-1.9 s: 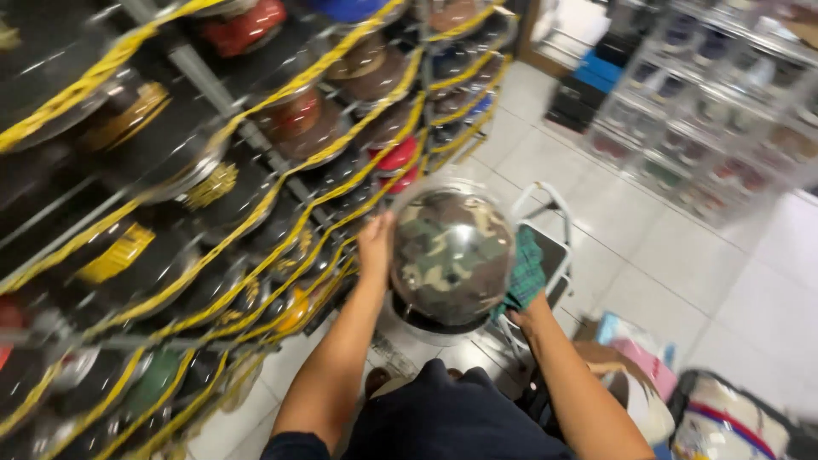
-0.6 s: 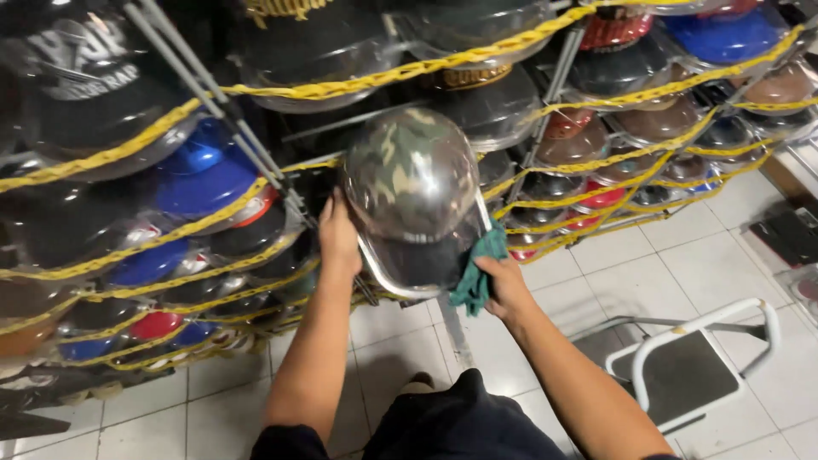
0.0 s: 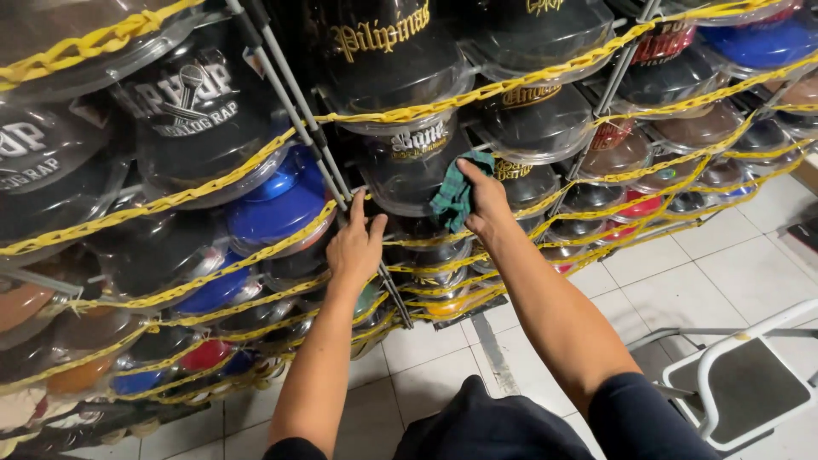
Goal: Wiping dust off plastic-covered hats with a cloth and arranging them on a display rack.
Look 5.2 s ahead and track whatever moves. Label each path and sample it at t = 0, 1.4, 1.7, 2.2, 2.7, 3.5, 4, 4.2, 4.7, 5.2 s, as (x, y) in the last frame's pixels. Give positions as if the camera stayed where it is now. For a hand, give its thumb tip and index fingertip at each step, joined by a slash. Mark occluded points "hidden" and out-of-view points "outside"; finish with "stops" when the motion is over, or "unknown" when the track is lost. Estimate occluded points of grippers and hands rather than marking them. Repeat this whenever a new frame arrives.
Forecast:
green plaid cloth: (458, 192) (604, 249) (640, 344) outside outside (779, 276) outside (804, 310) outside outside
black cap with gold gothic lettering in plastic cover: (534, 112) (558, 165) (598, 247) (814, 302) outside outside outside (794, 365) outside outside
left hand: (381, 216)/(361, 192) (480, 245)/(468, 216) (510, 229)/(540, 220) (693, 267)/(692, 255) (797, 346)/(785, 329) (743, 323)/(741, 315) (743, 299)/(762, 294) (779, 289)/(779, 275) (801, 237)/(785, 257) (736, 227)/(713, 234)
right hand: (452, 161)/(456, 168) (596, 231)/(593, 218) (638, 325)/(634, 311) (769, 377)/(742, 360) outside (732, 328)/(767, 279) outside/(814, 309) (806, 321)/(807, 334) outside outside

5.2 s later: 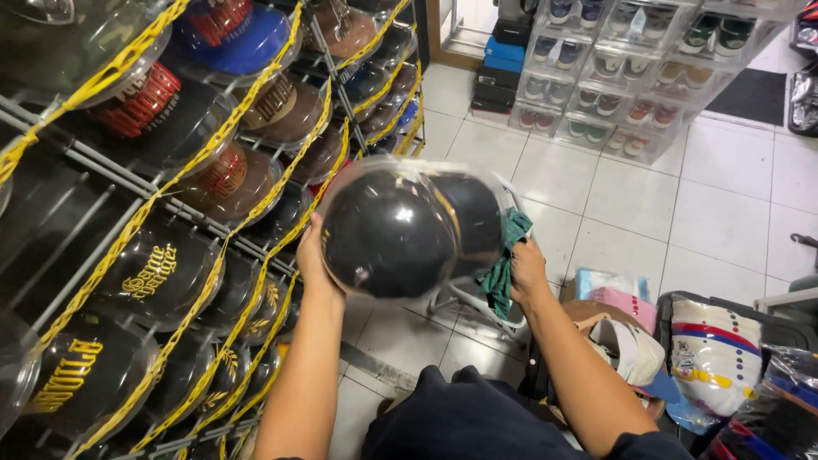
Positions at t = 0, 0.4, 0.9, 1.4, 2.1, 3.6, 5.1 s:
green plaid cloth: (506, 259) (509, 240) (525, 210) (495, 249) (523, 228) (463, 244) (440, 223)
black cap with gold gothic lettering in plastic cover: (409, 230) (420, 214) (446, 192) (417, 195) (405, 196) (400, 225) (369, 257)
left hand: (317, 210)/(326, 214) (341, 215)/(366, 215) (355, 227)/(378, 223) (353, 192)/(379, 195) (377, 224)/(386, 203) (407, 246)/(390, 226) (336, 268)/(347, 256)
right hand: (500, 233)/(492, 230) (511, 229)/(501, 222) (520, 215)/(511, 209) (494, 238)/(496, 226) (477, 231)/(492, 200) (471, 254)/(460, 236) (440, 235)/(436, 230)

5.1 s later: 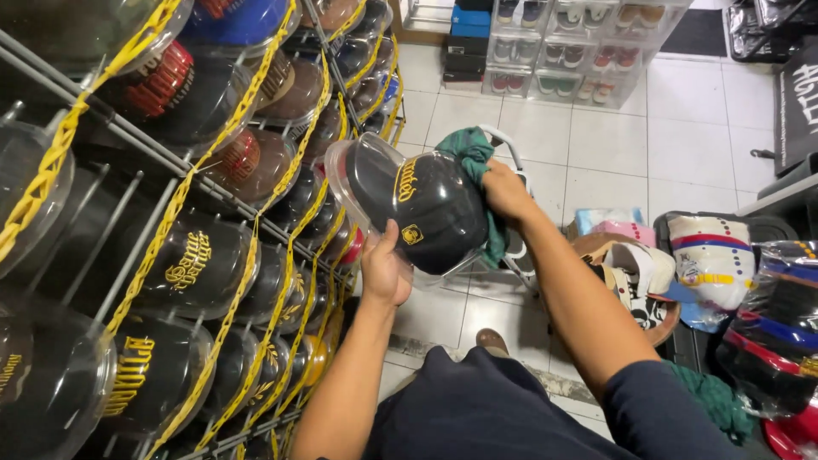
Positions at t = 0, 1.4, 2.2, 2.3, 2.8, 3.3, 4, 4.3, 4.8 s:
green plaid cloth: (470, 166) (528, 153) (544, 148) (540, 155) (534, 147) (538, 145) (543, 133) (541, 157) (507, 143)
black cap with gold gothic lettering in plastic cover: (412, 207) (464, 194) (467, 185) (464, 188) (460, 186) (456, 171) (454, 158) (462, 154) (447, 133)
left hand: (388, 217)/(395, 206) (411, 210)/(435, 194) (410, 206)/(433, 186) (409, 207)/(433, 187) (408, 202)/(432, 184) (408, 194)/(429, 182) (399, 190)/(422, 170) (431, 168)/(443, 156) (454, 169)/(453, 160)
right hand: (474, 176)/(466, 175) (518, 162)/(510, 156) (538, 153)/(535, 152) (532, 156)/(531, 160) (525, 145)/(523, 149) (528, 141)/(525, 149) (531, 129)/(531, 131) (544, 138)/(535, 142) (496, 182)/(472, 135)

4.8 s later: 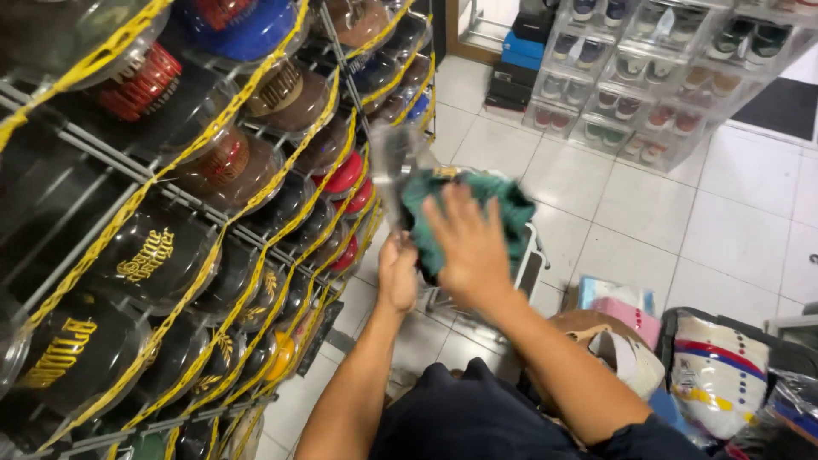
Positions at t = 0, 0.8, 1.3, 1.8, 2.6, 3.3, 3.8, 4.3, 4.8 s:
green plaid cloth: (470, 217) (458, 193) (497, 214) (504, 270) (497, 320) (491, 298) (475, 278) (426, 262) (453, 249)
black cap with gold gothic lettering in plastic cover: (412, 192) (445, 257) (438, 252) (420, 264) (401, 259) (406, 283) (387, 308) (358, 283) (369, 256)
left hand: (410, 231)/(417, 218) (445, 261)/(434, 233) (372, 239)/(377, 221) (330, 207)/(351, 211) (310, 213)/(327, 216) (334, 212)/(354, 228) (455, 282)/(435, 272) (484, 343)/(466, 345) (424, 344)/(420, 326)
right hand: (452, 254)/(433, 201) (446, 188)/(425, 138) (477, 180)/(473, 176) (476, 234)/(470, 231) (455, 260)/(454, 254) (473, 265)/(460, 264) (448, 257)/(434, 247) (423, 238)/(407, 246) (431, 243)/(422, 240)

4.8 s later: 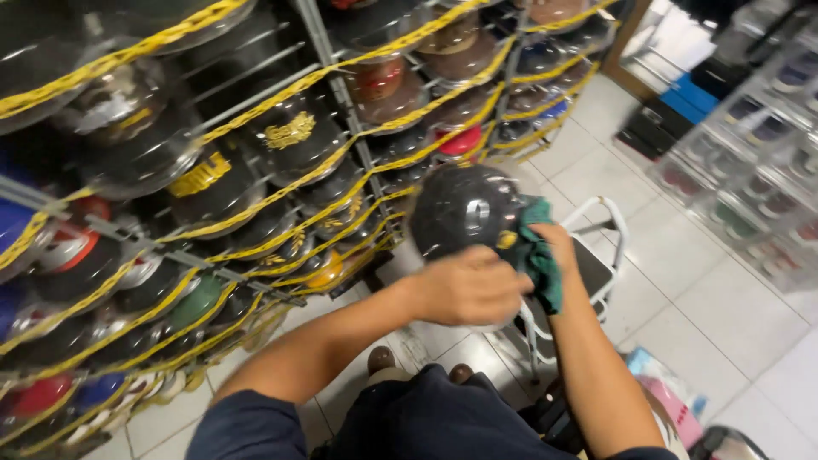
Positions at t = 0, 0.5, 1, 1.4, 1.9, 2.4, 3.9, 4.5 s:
green plaid cloth: (539, 253) (484, 216) (383, 209) (344, 182) (307, 143) (298, 149) (352, 181) (334, 221)
camouflage cap in clear plastic cover: (130, 128) (130, 128) (130, 128) (130, 128) (130, 128) (142, 149) stops
black cap with gold gothic lettering in plastic cover: (467, 220) (401, 193) (311, 135) (298, 103) (264, 93) (259, 85) stops
left hand: (508, 314)/(509, 298) (346, 222)/(348, 214) (279, 184)/(273, 176) (263, 138)/(262, 135) (199, 205)/(204, 199) (120, 198)/(137, 192) (175, 230)/(174, 227) (293, 265)/(288, 238)
right hand: (521, 237)/(513, 231) (465, 195)/(461, 188) (367, 164)/(382, 150) (330, 129)/(341, 128) (283, 84)/(307, 92) (311, 85)/(297, 83) (354, 137)/(374, 146) (342, 230)/(337, 211)

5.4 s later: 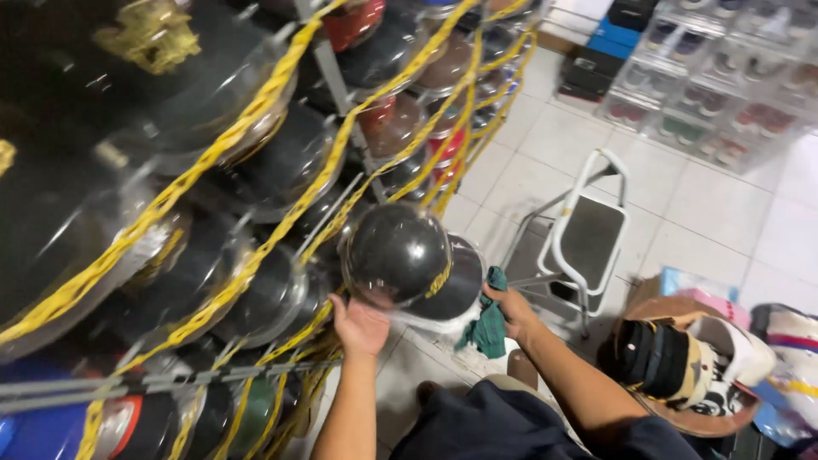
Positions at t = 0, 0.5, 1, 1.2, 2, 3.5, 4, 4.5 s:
green plaid cloth: (488, 319) (618, 269) (669, 267) (721, 239) (566, 175) (583, 186) (642, 226) (670, 235)
black KROWN cap in plastic cover: (412, 262) (492, 241) (570, 225) (598, 227) (543, 205) (545, 232) (573, 240) (593, 226)
left hand: (334, 291)/(362, 268) (455, 237)/(456, 226) (543, 217)/(542, 209) (578, 222)/(573, 212) (550, 218)/(554, 198) (549, 162)/(547, 176) (589, 168)/(585, 182) (596, 142)/(594, 161)
right hand: (476, 284)/(473, 282) (662, 236)/(618, 225) (698, 240)/(678, 232) (791, 210)/(730, 190) (560, 199)/(567, 172) (589, 172)/(580, 178) (635, 205)/(624, 200) (673, 205)/(661, 201)

